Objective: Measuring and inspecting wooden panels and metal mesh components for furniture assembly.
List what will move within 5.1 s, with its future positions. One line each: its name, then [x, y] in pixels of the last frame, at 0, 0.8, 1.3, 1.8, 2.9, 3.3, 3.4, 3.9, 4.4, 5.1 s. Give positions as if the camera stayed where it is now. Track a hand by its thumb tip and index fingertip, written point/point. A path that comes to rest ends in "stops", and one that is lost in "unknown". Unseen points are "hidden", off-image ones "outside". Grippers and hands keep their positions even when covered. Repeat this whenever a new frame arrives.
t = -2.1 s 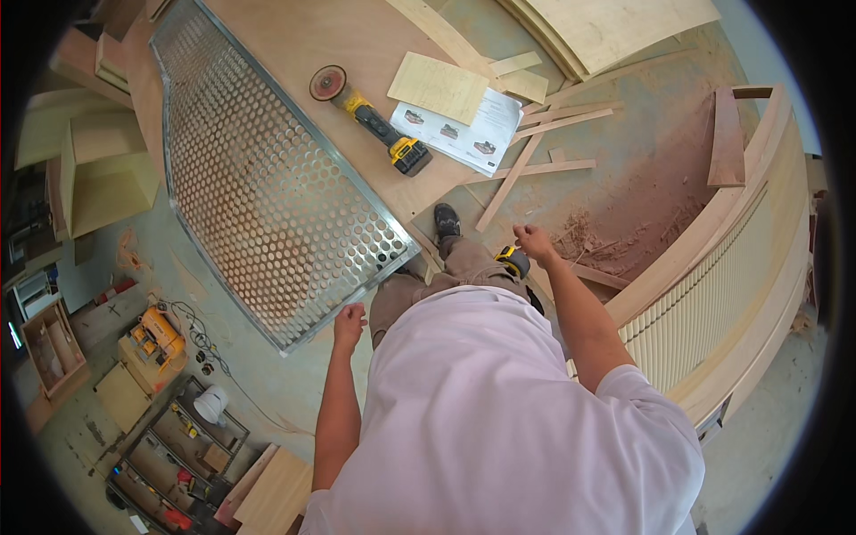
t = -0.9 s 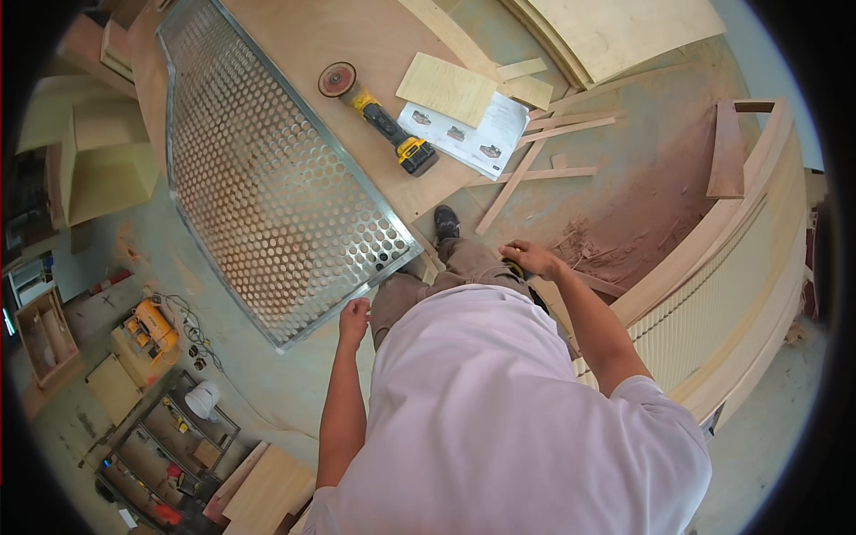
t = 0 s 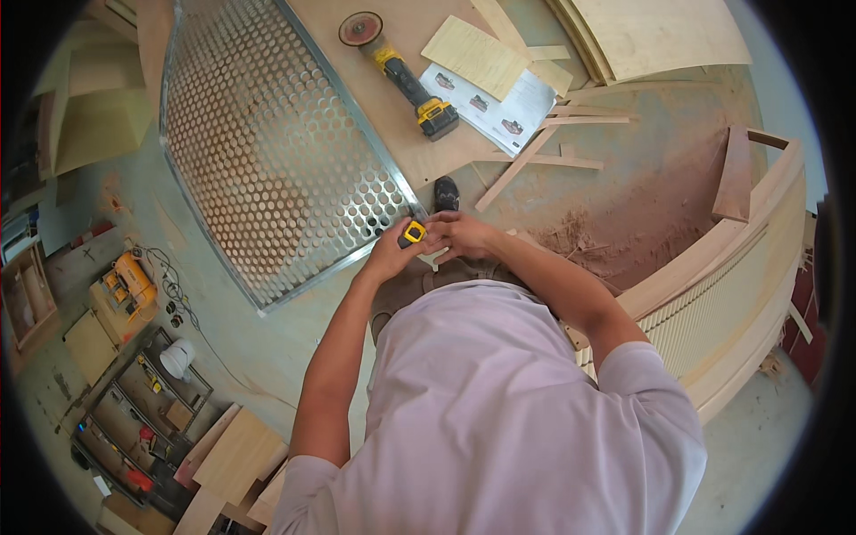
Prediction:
yellow and black tape measure: [413, 234] [404, 246] [388, 242] [385, 232] stops
left hand: [426, 243]/[408, 219] [402, 255]/[402, 247] [365, 249]/[365, 250] stops
right hand: [431, 228]/[425, 222] [423, 238]/[427, 236] [467, 217]/[472, 210] [518, 240]/[523, 241] stops

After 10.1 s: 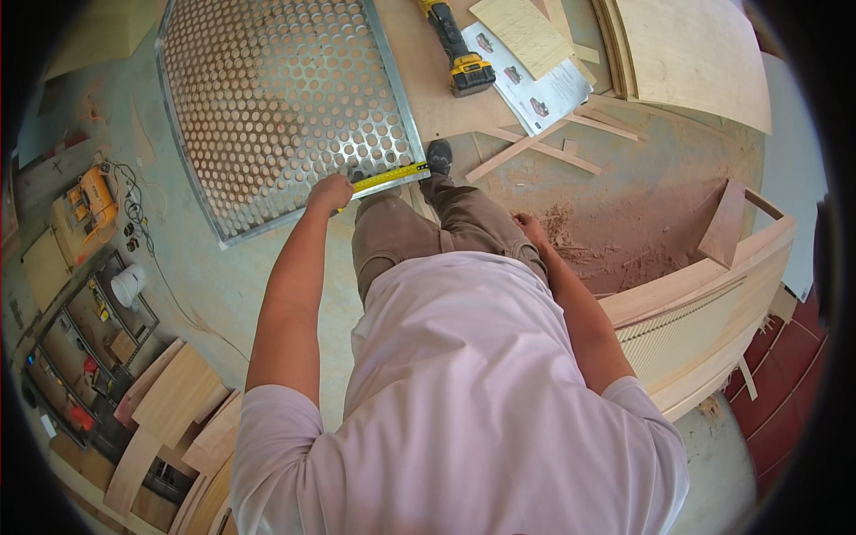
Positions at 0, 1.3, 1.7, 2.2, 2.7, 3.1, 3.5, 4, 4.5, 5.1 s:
right hand: [511, 218]/[512, 220] [504, 219]/[505, 223] [503, 219]/[505, 223] [503, 218]/[505, 222] [503, 218]/[504, 223] [503, 219]/[505, 222] [503, 218]/[505, 222] [504, 219]/[505, 222] [504, 219]/[506, 221] [539, 195]/[537, 218]

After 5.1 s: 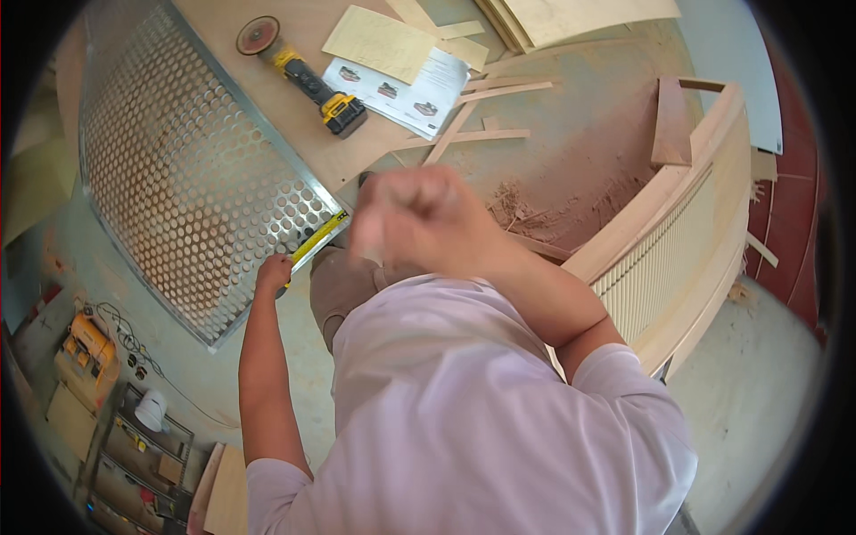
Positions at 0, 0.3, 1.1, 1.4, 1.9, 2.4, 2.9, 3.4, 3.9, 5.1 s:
yellow and black tape measure: [306, 246] [306, 246] [306, 245] [323, 230] [316, 238] [309, 245] stops
right hand: [368, 239]/[390, 253] [575, 514]/[596, 437] [556, 513]/[595, 443] [543, 485]/[587, 413] [419, 417]/[513, 345] [409, 194]/[440, 202] [450, 231]/[460, 228] [464, 234]/[472, 236] [461, 233]/[470, 234] [449, 229]/[460, 230]

